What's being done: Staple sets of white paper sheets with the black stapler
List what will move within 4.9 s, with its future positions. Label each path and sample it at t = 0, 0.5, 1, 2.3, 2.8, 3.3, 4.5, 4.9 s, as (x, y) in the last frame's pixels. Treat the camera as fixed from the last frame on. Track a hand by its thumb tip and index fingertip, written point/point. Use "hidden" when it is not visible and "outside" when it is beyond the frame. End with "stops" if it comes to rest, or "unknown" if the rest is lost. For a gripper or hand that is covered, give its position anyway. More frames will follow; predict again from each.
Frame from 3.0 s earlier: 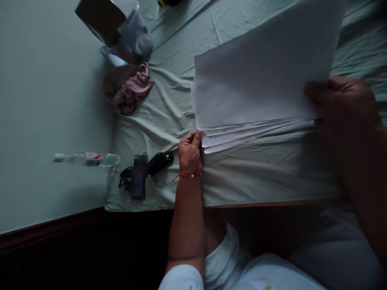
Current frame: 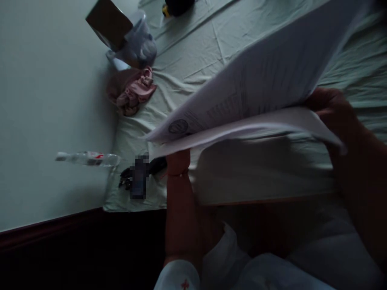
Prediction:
stack of white paper sheets: (257, 101) (258, 105) (256, 103) (252, 97) (241, 102) (243, 100) (240, 109) (250, 100)

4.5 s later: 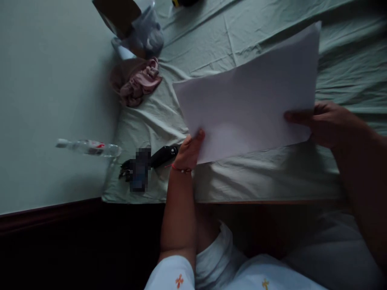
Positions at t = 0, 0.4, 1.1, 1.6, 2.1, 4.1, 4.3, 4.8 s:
stack of white paper sheets: (249, 106) (261, 98) (255, 107) (263, 100) (271, 93) hidden hidden (254, 119)
black stapler: (164, 155) (164, 155) (164, 155) (164, 155) (165, 155) (194, 160) stops
left hand: (204, 129)/(206, 128) (217, 137)/(214, 144) (213, 141)/(210, 143) (205, 145)/(202, 146) (161, 151)/(159, 151) (193, 166)/(197, 154) (186, 153)/(191, 142) (203, 138)/(203, 131)
right hand: (283, 118)/(289, 117) (288, 114)/(293, 114) (290, 115)/(291, 112) unknown

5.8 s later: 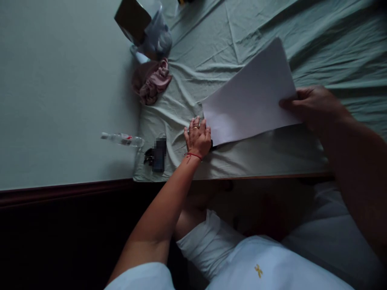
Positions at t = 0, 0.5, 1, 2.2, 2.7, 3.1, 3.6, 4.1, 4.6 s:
stack of white paper sheets: (253, 101) (253, 102) (251, 92) (256, 84) (262, 74) (263, 76) (262, 76) (264, 75) (260, 81)
black stapler: (202, 146) (197, 146) (179, 138) stops
left hand: (207, 129)/(207, 119) (202, 140)/(202, 135) (188, 120)/(188, 113) (207, 117)/(204, 127) (212, 118)/(208, 129) (205, 115)/(208, 123) (211, 121)/(210, 122) (211, 121)/(209, 123) (212, 126)/(204, 119)
right hand: (280, 105)/(277, 104) (279, 105)/(276, 104) (280, 98)/(280, 97) (282, 88)/(285, 88) (289, 86)/(290, 87) unknown

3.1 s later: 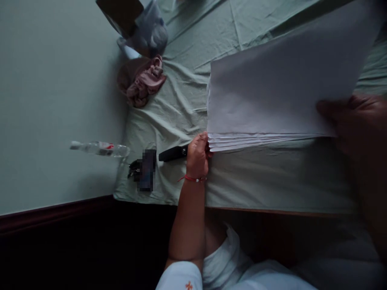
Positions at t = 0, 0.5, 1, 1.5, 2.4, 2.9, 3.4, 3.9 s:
stack of white paper sheets: (284, 87) (283, 86) (284, 86) (280, 93) (279, 93) (280, 93) (280, 89) (276, 90)
left hand: (208, 128)/(210, 137) (214, 135)/(212, 136) (214, 135)/(212, 137) (215, 140)/(205, 131) (212, 138)/(208, 136) (214, 146)/(209, 138) (214, 136)/(212, 142) (215, 147)/(213, 144)

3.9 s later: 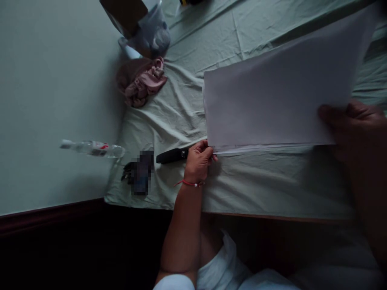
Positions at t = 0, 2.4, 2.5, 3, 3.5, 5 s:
stack of white paper sheets: (278, 97) (263, 130) (262, 122) (264, 117) (261, 112) (263, 110)
left hand: (216, 150)/(214, 147) (210, 159)/(203, 150) (210, 159)/(203, 150) (212, 151)/(202, 147) (209, 143)/(206, 140) (212, 138)/(216, 148)
right hand: (314, 105)/(317, 106) (290, 140)/(302, 130) (289, 141)/(300, 129) (286, 141)/(300, 125) (289, 141)/(289, 130) (298, 121)/(306, 125)

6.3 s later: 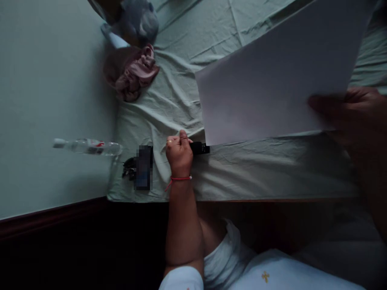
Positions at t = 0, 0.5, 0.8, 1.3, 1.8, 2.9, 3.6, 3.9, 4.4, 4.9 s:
stack of white paper sheets: (275, 87) (272, 92) (268, 97) (268, 98) (266, 100) (271, 81) (264, 91) (268, 90) (279, 83) (281, 77)
black stapler: (194, 148) (194, 148) (194, 149) (196, 150) (197, 150) (170, 151) stops
left hand: (182, 130)/(190, 144) (186, 130)/(192, 143) (190, 133)/(191, 143) (189, 141)/(195, 144) (195, 144)/(199, 136) unknown
right hand: (307, 95)/(316, 105) (303, 102)/(307, 108) (298, 106)/(305, 112) (294, 105)/(300, 112) (293, 105)/(299, 112) (307, 99)/(311, 104) (305, 104)/(309, 97) (305, 102)/(309, 98) (312, 96)/(320, 94) (315, 93)/(324, 91)

